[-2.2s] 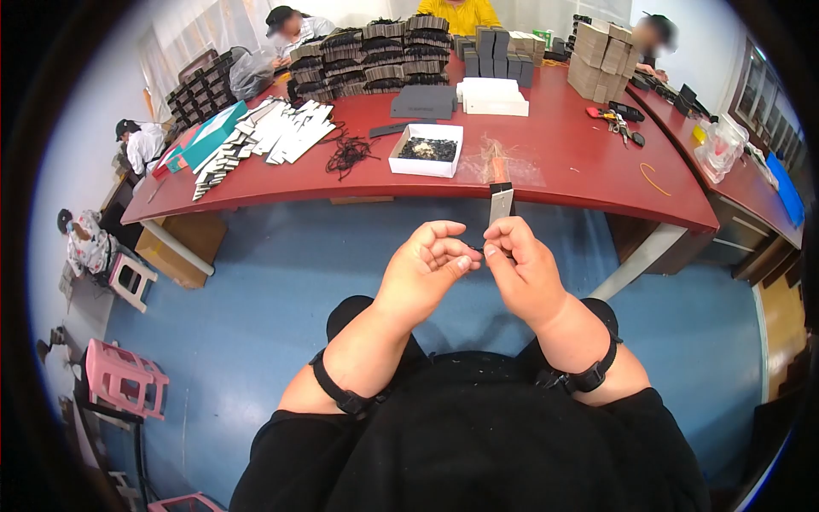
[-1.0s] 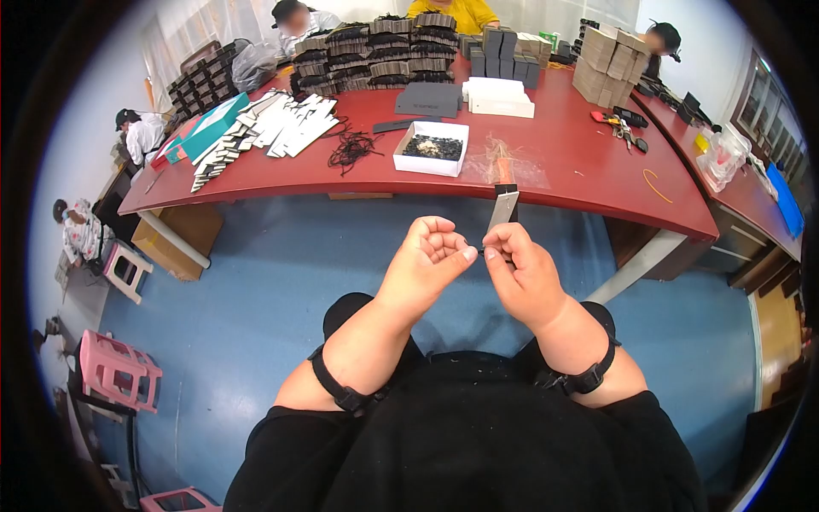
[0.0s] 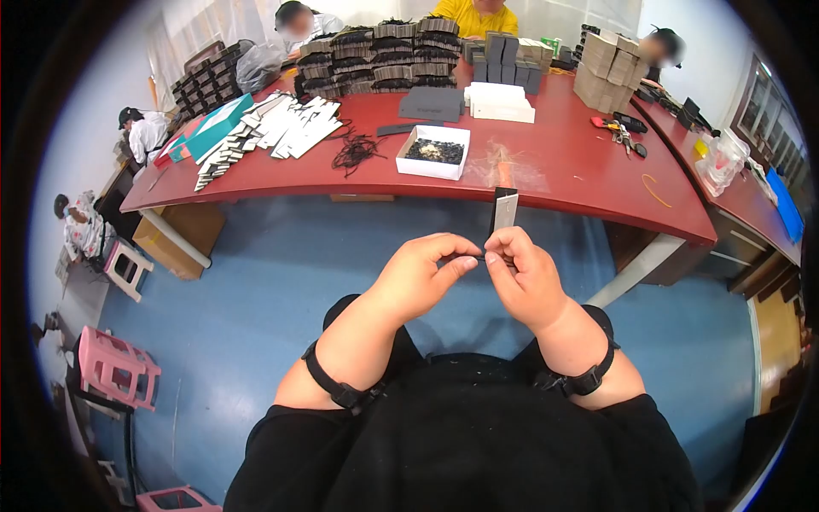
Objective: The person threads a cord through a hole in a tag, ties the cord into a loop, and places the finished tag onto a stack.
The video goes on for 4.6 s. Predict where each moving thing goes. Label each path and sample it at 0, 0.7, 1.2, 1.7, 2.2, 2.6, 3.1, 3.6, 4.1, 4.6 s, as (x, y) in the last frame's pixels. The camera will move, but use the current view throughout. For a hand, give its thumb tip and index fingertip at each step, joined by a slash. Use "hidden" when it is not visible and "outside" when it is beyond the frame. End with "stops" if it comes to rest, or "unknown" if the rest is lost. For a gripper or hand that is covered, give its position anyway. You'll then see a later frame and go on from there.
black cord: (482, 257) (477, 252) (479, 253) (489, 215) (499, 259) (492, 274) (488, 239) (509, 276) (511, 266) (492, 237)
left hand: (470, 266)/(473, 252) (455, 251)/(453, 233) (468, 260)/(466, 255) (486, 221)/(482, 224) (488, 239)/(480, 232) (482, 272)/(487, 260) (492, 255)/(486, 244) (485, 256)/(479, 241) (456, 234)/(452, 223) (477, 242)/(472, 237)
right hand: (491, 259)/(493, 247) (489, 254)/(487, 251) (486, 264)/(490, 259) (496, 231)/(491, 226) (502, 229)/(495, 232) (503, 276)/(503, 270) (498, 246)/(502, 242) (495, 242)/(487, 247) (500, 243)/(496, 245) (505, 241)/(504, 242)

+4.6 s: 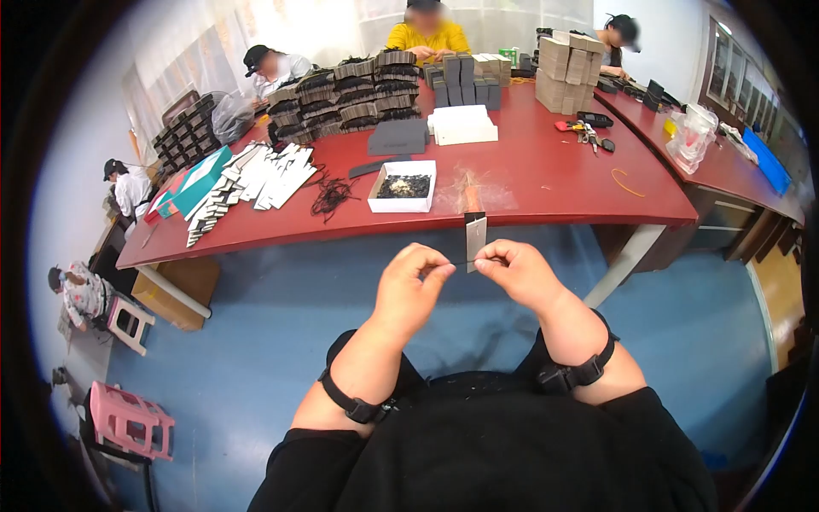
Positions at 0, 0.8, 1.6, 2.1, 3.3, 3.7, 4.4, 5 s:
white paper tag: (476, 243) (476, 243) (431, 288) (435, 285) (433, 348) (449, 293) (454, 310) hidden
black cord: (465, 262) (467, 238) (449, 265) (448, 270) (467, 299) (467, 271) hidden hidden
left hand: (451, 269)/(445, 266) (399, 249)/(394, 252) (419, 306)/(415, 303) (423, 304)/(418, 302) (449, 313)/(455, 283) (458, 306)/(442, 285) (469, 330)/(462, 299) (349, 176)/(343, 154)
right hand: (479, 264)/(478, 264) (482, 246)/(487, 243) (469, 254)/(461, 241) (479, 239)/(469, 244) (455, 297)/(452, 301) (481, 246)/(478, 248) (495, 241)/(492, 240) (487, 127)/(487, 122)

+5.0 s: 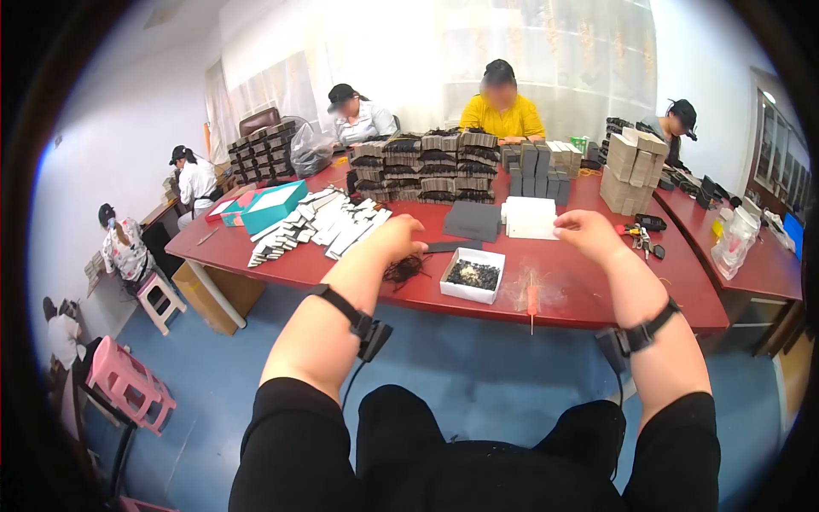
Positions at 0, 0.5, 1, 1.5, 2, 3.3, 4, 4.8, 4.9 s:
black paper tag: hidden (446, 238) (383, 220) (395, 222) (398, 222) (546, 350) (507, 329) hidden hidden
white paper tag: hidden hidden hidden (523, 236) (527, 236) (576, 363) (531, 350) (528, 329) (528, 329)
white paper tag: hidden hidden hidden (522, 241) (528, 244) (543, 250) stops
left hand: (424, 251)/(421, 228) (423, 244)/(416, 234) (387, 240)/(388, 239) (391, 246)/(390, 242) (394, 247)/(391, 243) (533, 336)/(535, 323) (462, 328)/(464, 320) (398, 284)/(396, 282) (401, 270)/(400, 269)
right hand: (557, 233)/(557, 226) (541, 250)/(542, 223) (544, 248)/(545, 231) (538, 243)/(542, 241) (547, 240)/(542, 235) (577, 363)/(579, 361) (533, 343)/(533, 347) (491, 353)/(489, 345) (445, 325)/(442, 295)

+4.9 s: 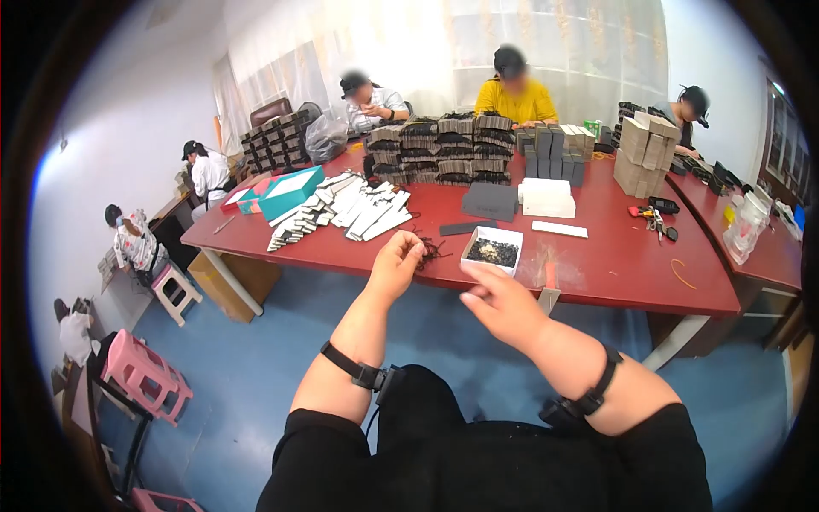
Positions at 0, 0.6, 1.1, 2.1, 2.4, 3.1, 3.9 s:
bunch of black cords: (427, 250) (435, 251) (452, 256) (391, 135) (410, 223) (371, 110) (431, 243)
black cord: hidden (444, 251) hidden hidden (631, 294) (632, 292) (629, 303)
left hand: (423, 248)/(421, 247) (435, 254)/(434, 232) (455, 259)/(467, 249) (396, 128)/(399, 129) (421, 236)/(415, 224) (381, 86)/(378, 96) (448, 227)/(442, 217)
right hand: (468, 298)/(465, 270) (454, 240)/(449, 246) (684, 230)/(681, 225) unknown

